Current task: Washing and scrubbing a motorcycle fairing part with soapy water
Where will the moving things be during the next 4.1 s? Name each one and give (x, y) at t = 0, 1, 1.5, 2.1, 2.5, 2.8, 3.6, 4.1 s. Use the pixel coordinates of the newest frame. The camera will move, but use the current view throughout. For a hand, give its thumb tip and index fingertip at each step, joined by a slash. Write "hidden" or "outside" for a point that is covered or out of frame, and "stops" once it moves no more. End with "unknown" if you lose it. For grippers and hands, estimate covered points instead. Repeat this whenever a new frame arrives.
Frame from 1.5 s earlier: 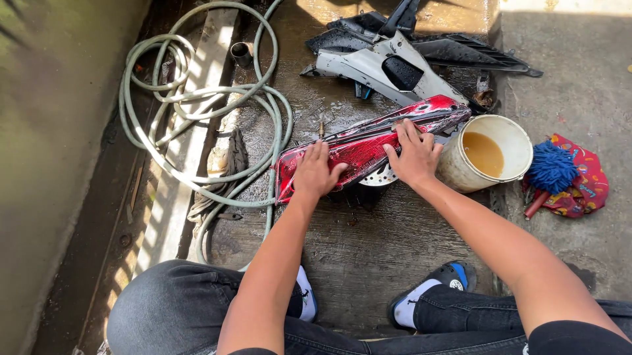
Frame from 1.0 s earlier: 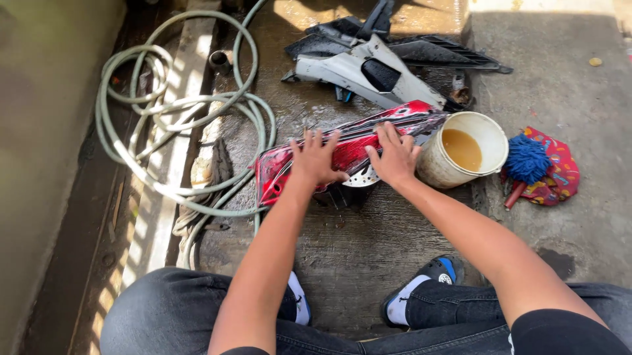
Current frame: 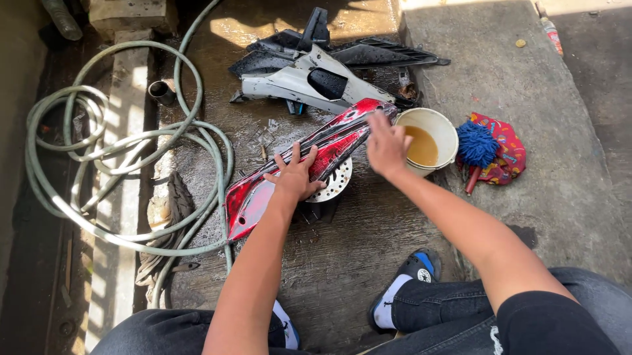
right hand: (371, 133)/(367, 115) (369, 139)/(358, 123) (367, 160)/(348, 147) (380, 137)/(370, 115) (385, 128)/(381, 105) (378, 135)/(369, 115) (354, 156)/(337, 136) (411, 108)/(404, 112)

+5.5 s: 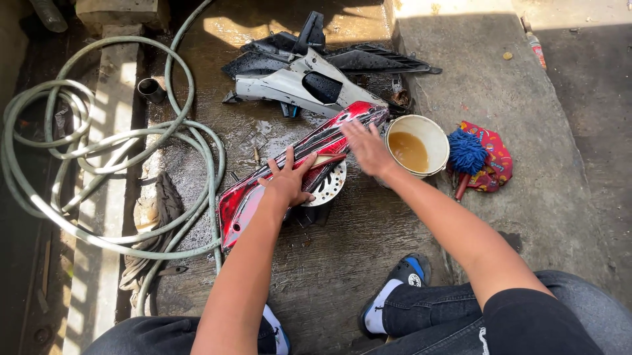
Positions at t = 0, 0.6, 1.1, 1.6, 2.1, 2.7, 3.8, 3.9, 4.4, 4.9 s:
small beige scrubbing pad: (324, 160) (317, 161) (373, 116) (382, 113) hidden hidden hidden hidden hidden hidden
right hand: (346, 133)/(339, 123) (326, 170)/(320, 161) (383, 136)/(371, 118) (391, 135)/(378, 117) (376, 145)/(358, 134) (374, 150)/(357, 133) (365, 155)/(344, 141) (378, 142)/(362, 124) (388, 141)/(381, 113) (366, 157)/(355, 133)

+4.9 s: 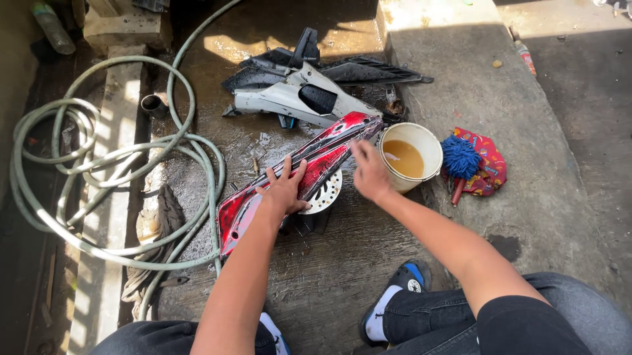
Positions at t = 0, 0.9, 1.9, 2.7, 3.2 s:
right hand: (360, 163)/(348, 140) (360, 170)/(345, 149) (371, 154)/(362, 124) (378, 145)/(366, 119) (359, 157)/(336, 139)

